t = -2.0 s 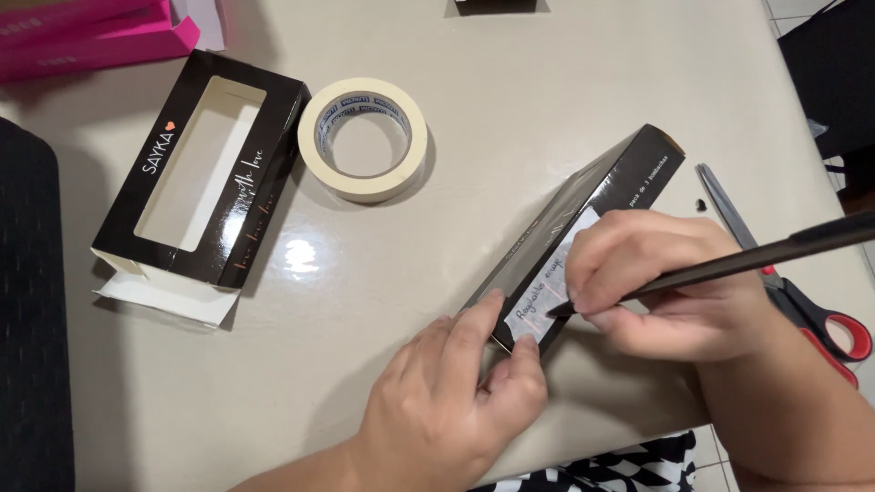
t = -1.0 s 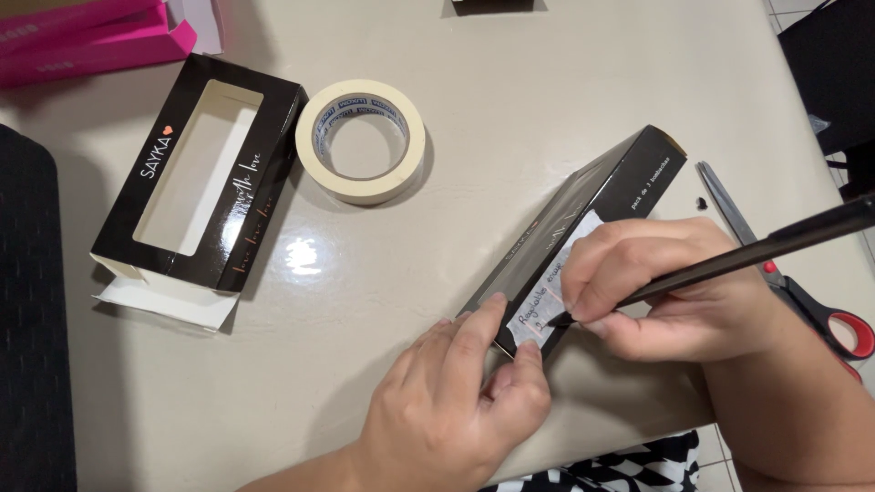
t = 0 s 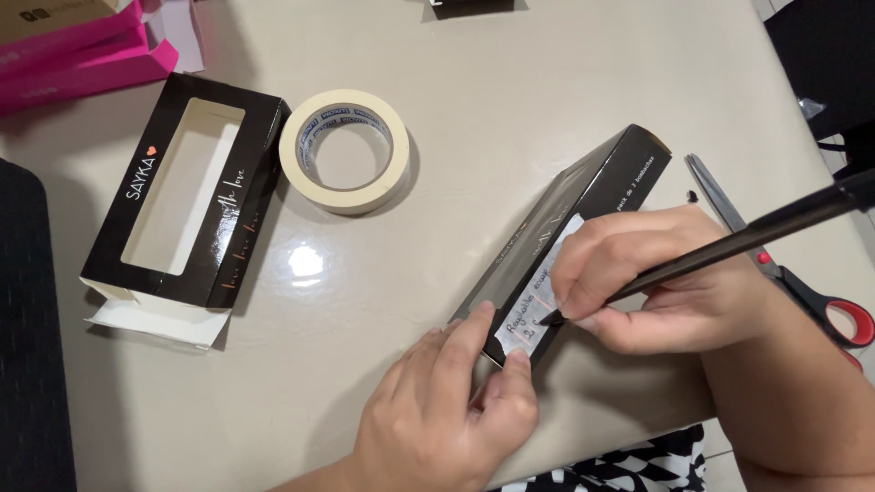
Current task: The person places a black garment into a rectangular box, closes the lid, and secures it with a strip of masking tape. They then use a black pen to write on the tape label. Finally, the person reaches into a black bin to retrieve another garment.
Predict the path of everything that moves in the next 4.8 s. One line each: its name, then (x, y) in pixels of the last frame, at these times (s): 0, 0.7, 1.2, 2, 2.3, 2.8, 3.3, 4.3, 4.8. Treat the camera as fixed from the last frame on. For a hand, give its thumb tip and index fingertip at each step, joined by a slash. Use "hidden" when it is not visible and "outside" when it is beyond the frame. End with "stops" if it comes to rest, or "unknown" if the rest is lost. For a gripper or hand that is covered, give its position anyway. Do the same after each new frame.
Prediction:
black pen: (711, 251) (711, 246) (718, 239) (722, 237) (728, 236) (731, 230) (739, 218) (771, 187) (777, 190)
left hand: (515, 351)/(506, 375) (502, 356)/(505, 364) (500, 357)/(512, 361) (508, 357)/(511, 367) (494, 358)/(513, 359) (504, 354)/(509, 367) (513, 354)/(512, 365) (511, 350)/(517, 359) (511, 350)/(517, 359)
right hand: (577, 315)/(575, 315) (574, 305)/(576, 308) (578, 307)/(580, 306) (577, 303)/(581, 306) (583, 302)/(583, 302) (579, 299)/(582, 298) (588, 286)/(590, 286) (598, 260)/(611, 262) (599, 269)/(608, 268)

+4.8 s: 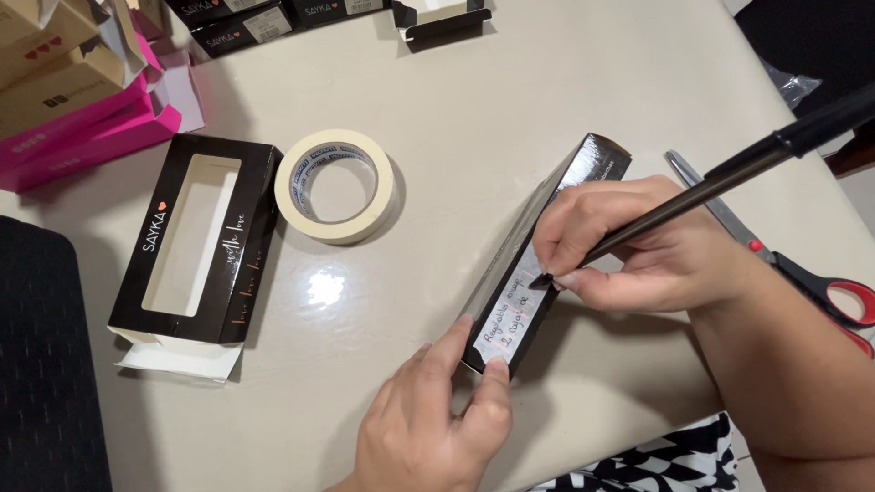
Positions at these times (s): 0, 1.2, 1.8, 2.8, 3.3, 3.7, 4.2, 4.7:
black pen: (708, 189) (694, 187) (706, 187) (706, 182) (704, 173) (705, 175) (711, 173) (712, 165)
right hand: (558, 278)/(566, 276) (563, 271)/(567, 270) (561, 271)/(568, 270) (562, 264)/(567, 260) (569, 258)/(575, 252) (566, 261)/(568, 256) (566, 253)/(569, 252) (569, 246)/(571, 242)

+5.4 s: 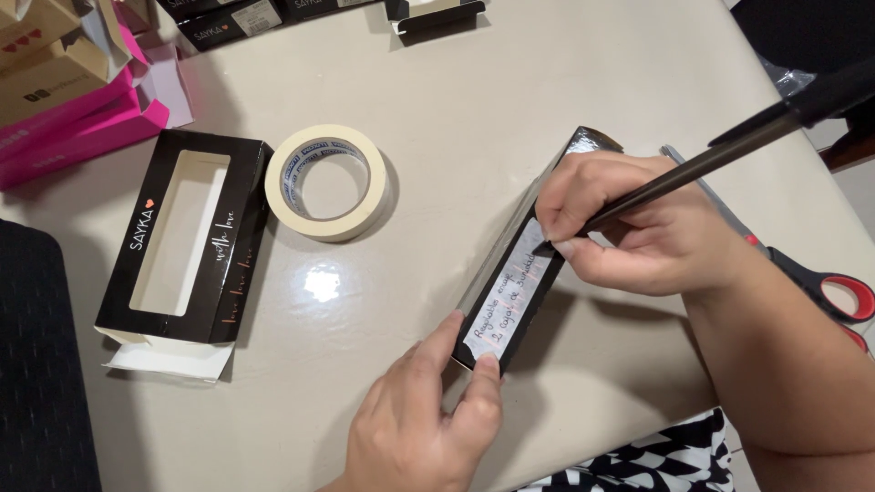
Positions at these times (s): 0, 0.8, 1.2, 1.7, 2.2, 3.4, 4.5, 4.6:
closed black box with white label: (529, 247) (518, 252) (479, 250) (482, 278) (481, 289) (497, 290) (490, 286) (489, 288)
black pen: (711, 159) (699, 108) (602, 103) (562, 138) stops
left hand: (476, 358)/(482, 363) (503, 372)/(474, 346) (417, 329)/(414, 303) (443, 367)/(460, 318) (448, 353)/(460, 324) (462, 318)/(480, 272) (466, 311)/(478, 285) (465, 311)/(480, 284)
right hand: (562, 239)/(563, 240) (587, 193)/(593, 183) (639, 140)/(633, 119) (533, 240)/(532, 225) (531, 244)/(537, 252) (508, 249)/(512, 261) (509, 247)/(499, 256) (508, 244)/(499, 256)

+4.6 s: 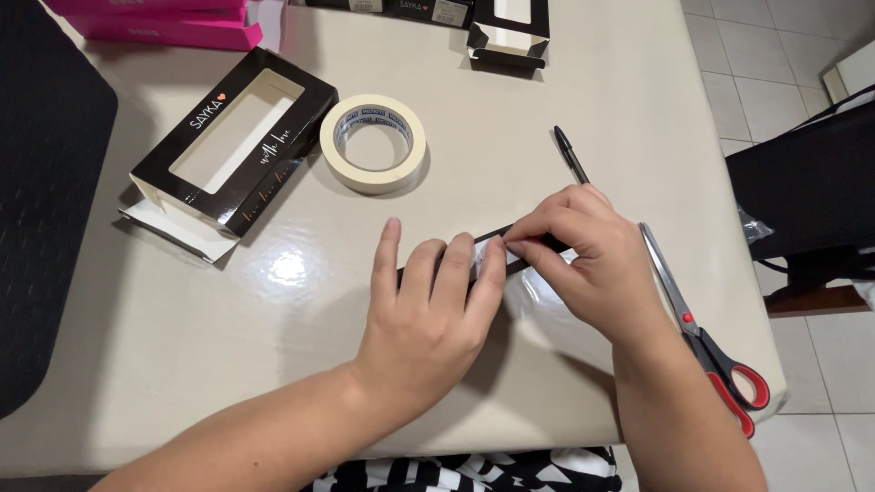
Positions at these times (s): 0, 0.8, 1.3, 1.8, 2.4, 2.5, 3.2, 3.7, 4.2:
closed black box with white label: (500, 253) (500, 247) (495, 239) (488, 245) (489, 244) (497, 260) (458, 303) stops
small scrap of white label: hidden (510, 249) (536, 284) (622, 182) (642, 169) (651, 163) (469, 288) (460, 297) hidden
left hand: (475, 264)/(493, 249) (469, 266)/(493, 255) (453, 258)/(485, 244) (384, 254)/(371, 185) (432, 313)/(418, 248) (416, 308)/(414, 250) (442, 305)/(452, 271) (444, 299)/(439, 264) (423, 293)/(437, 292)
right hand: (518, 237)/(509, 242) (520, 246)/(513, 239) (549, 271)/(547, 274) (625, 174)/(631, 171) (649, 167)/(651, 157) (656, 159)/(661, 154) (486, 293)/(478, 281) (473, 297)/(473, 300) (451, 291)/(447, 287)

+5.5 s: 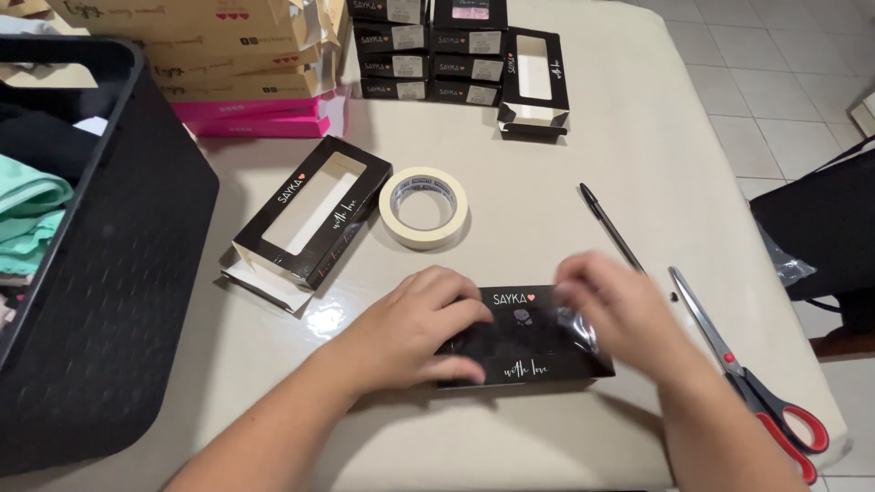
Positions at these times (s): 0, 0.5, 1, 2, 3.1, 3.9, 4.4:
closed black box with white label: (522, 336) (517, 332) (519, 283) (559, 266) (627, 102) stops
empty black window box with open flap: (312, 215) (312, 215) (312, 215) (312, 215) (326, 202) (469, 276) (433, 251)
roll of masking tape: (424, 208) (424, 208) (424, 208) (424, 208) (420, 211) (494, 176) (494, 176)
left hand: (487, 384)/(479, 321) (461, 389)/(494, 320) (447, 269)/(465, 266) (460, 299)/(465, 244) (363, 247)/(296, 192) outside/(177, 441) (4, 448)/outside
right hand: (561, 288)/(554, 282) (685, 262)/(700, 269) (647, 272)/(675, 298) (613, 277)/(608, 236) (432, 270)/(412, 244) (502, 303)/(484, 267) (398, 389)/(385, 328)

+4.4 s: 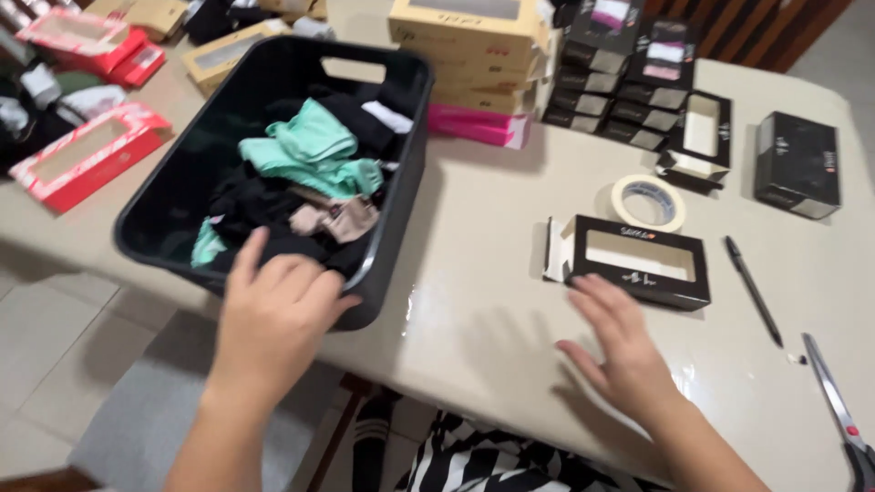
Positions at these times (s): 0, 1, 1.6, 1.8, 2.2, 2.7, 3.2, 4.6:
black plastic bin: (287, 178) (324, 203) (314, 202) (319, 203) (289, 197) (305, 228) (401, 330) (439, 329)
bunch of black, mint and beige garments: (304, 184) (304, 184) (304, 184) (304, 184) (304, 184) (304, 184) (304, 184) (405, 279)
left hand: (357, 288)/(320, 307) (357, 322)/(333, 317) (331, 327)/(309, 336) (334, 327)/(312, 336) (309, 305)/(304, 274) (278, 361)/(270, 369) outside outside
right hand: (560, 345)/(572, 295) (791, 347)/(778, 326) (742, 320)/(737, 302) (786, 333)/(775, 315) (606, 390)/(570, 379) (602, 371)/(589, 355) (456, 427)/(424, 414) (398, 267)/(360, 227)

